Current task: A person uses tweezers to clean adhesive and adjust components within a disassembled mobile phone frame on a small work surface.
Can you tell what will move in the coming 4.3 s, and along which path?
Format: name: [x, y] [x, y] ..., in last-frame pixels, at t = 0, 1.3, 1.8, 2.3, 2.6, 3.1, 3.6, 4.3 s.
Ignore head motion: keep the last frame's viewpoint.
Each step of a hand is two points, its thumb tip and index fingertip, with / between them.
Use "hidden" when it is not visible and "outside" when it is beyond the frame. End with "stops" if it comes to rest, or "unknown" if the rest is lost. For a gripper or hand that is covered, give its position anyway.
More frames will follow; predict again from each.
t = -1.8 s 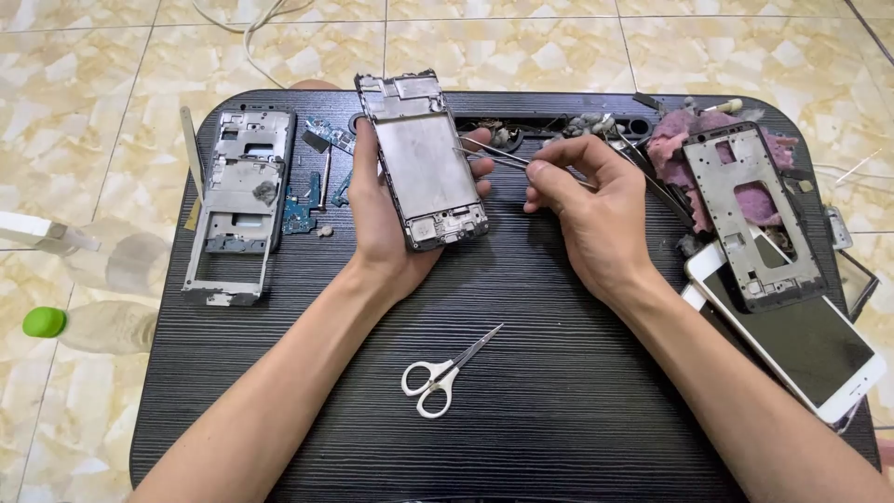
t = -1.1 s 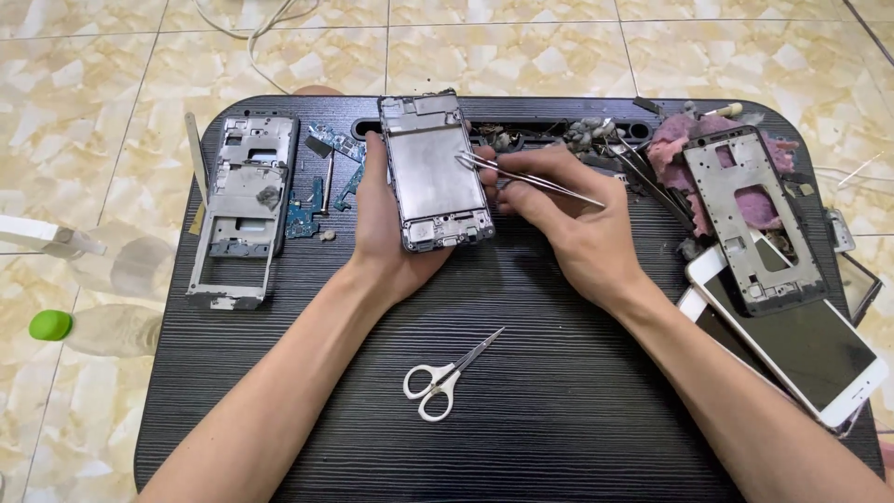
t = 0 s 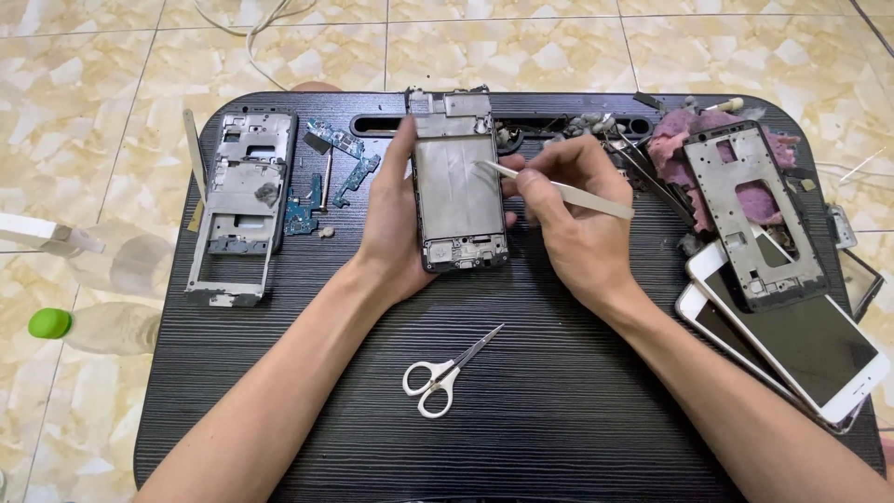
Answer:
disassembled phone frame with silver plate: [457, 180] [467, 194] [465, 192] [464, 190] [462, 190] [464, 190] [463, 193] [463, 198]
metal tweezers: [557, 189] [579, 165] [575, 166] stops
left hand: [410, 116]/[501, 140] [436, 127]/[517, 147] [427, 128]/[512, 148] [428, 124]/[510, 149] [427, 126]/[509, 149] [426, 128]/[506, 148] [429, 132]/[506, 149] [429, 136]/[505, 160]
right hand: [521, 175]/[533, 172] [532, 142]/[546, 144] [529, 144]/[543, 148] [529, 142]/[543, 147] [525, 143]/[539, 148] [521, 144]/[537, 149] [519, 146]/[532, 150] [520, 152]/[534, 153]

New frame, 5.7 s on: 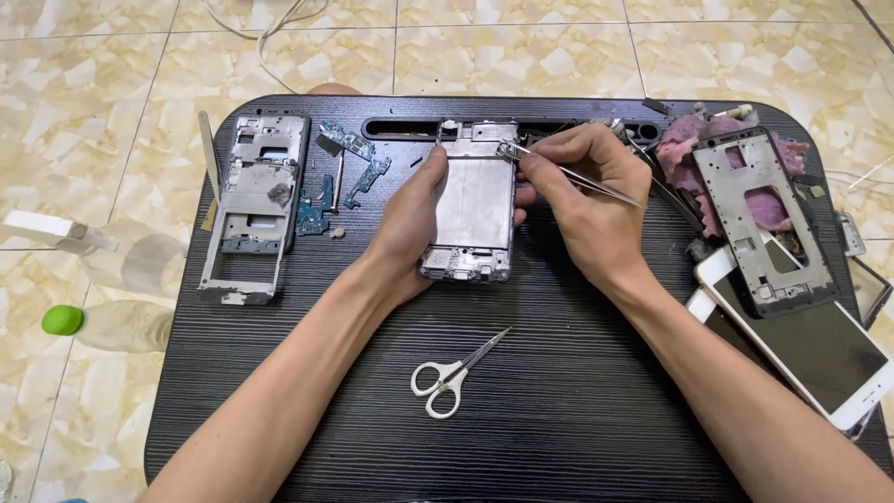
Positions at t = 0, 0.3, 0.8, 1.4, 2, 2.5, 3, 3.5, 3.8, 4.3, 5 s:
left hand: [445, 143]/[516, 167] [441, 145]/[518, 168] [442, 141]/[514, 166] [441, 142]/[515, 169] [455, 142]/[480, 156] [456, 148]/[488, 161] [450, 144]/[504, 167] [456, 143]/[492, 156] [455, 148]/[494, 159] [459, 149]/[500, 160] [459, 148]/[498, 167]

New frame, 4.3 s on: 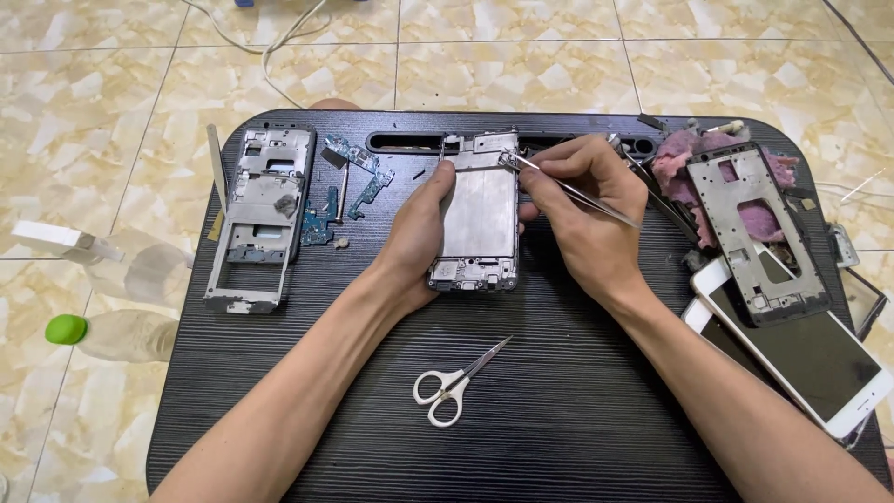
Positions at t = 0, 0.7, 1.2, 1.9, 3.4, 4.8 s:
disassembled phone frame with silver plate: [478, 211] [479, 216] [481, 213] [478, 207] [466, 204] [463, 200]
left hand: [461, 162]/[500, 173] [461, 161]/[498, 179] [476, 152]/[499, 156] [444, 153]/[473, 153] [437, 144]/[503, 159] [430, 140]/[496, 156]
right hand: [524, 171]/[545, 173] [527, 174]/[549, 181] [529, 170]/[550, 174] [534, 165]/[554, 166] [528, 166]/[542, 167] [510, 170]/[528, 178]

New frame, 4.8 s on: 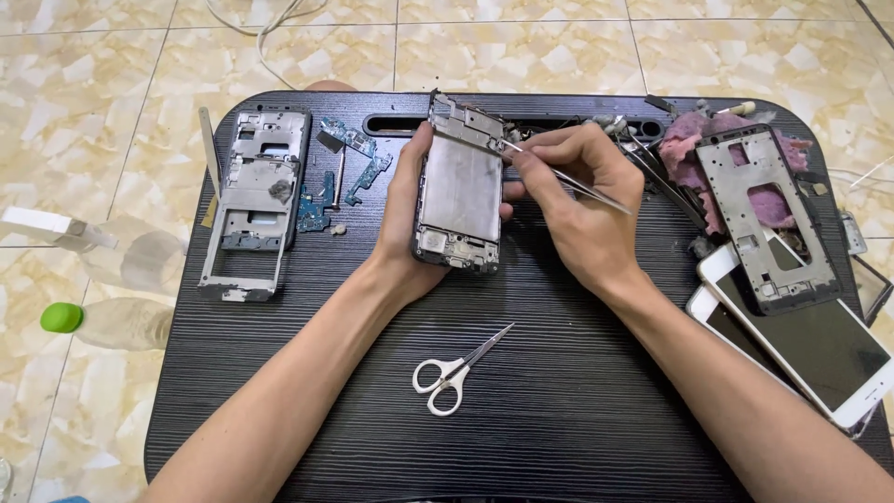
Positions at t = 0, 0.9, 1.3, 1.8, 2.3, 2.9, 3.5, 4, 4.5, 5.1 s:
disassembled phone frame with silver plate: [462, 184] [464, 185] [466, 187] [465, 191] [462, 191] [467, 210] [460, 207] [465, 214] [464, 208] [464, 205]
metal tweezers: [566, 177] [578, 167] [560, 187] [562, 171] [565, 173] [561, 180] [553, 182] [547, 193] [548, 184] [557, 181]
left hand: [427, 121]/[497, 139] [430, 122]/[504, 133] [431, 132]/[508, 155] [432, 131]/[498, 143] [431, 137]/[475, 130] [465, 143]/[524, 171] [470, 158]/[511, 176] stops
right hand: [511, 152]/[530, 160] [534, 146]/[545, 149] [504, 164]/[521, 165] [518, 154]/[533, 148] [511, 160]/[530, 153] [502, 167]/[523, 156] [502, 171]/[513, 163] [494, 178]/[506, 178] [502, 171]/[517, 170] [504, 167]/[525, 165]

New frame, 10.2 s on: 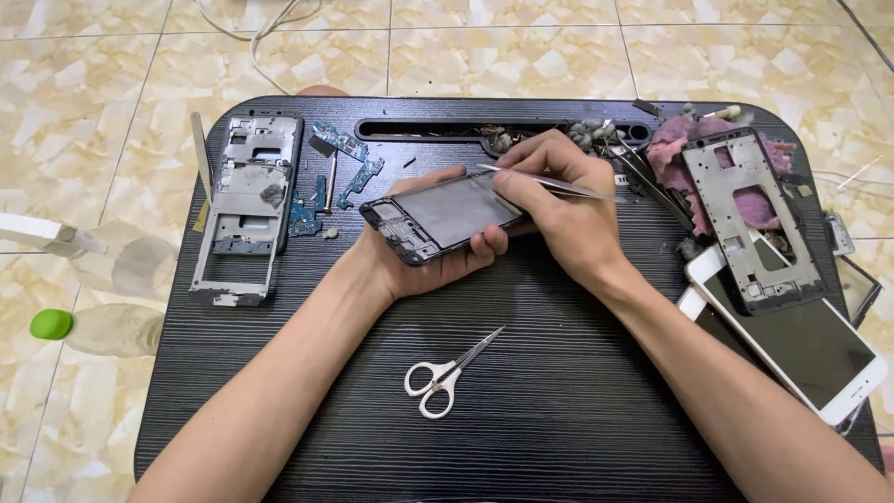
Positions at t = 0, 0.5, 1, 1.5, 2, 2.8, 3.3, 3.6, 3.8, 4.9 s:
left hand: [463, 169]/[509, 182] [467, 169]/[509, 187] [467, 171]/[509, 190] [466, 172]/[509, 189] [468, 170]/[509, 189] [467, 172]/[507, 200] [469, 171]/[507, 201] [467, 173]/[505, 198] [469, 170]/[507, 195] [471, 171]/[510, 203]

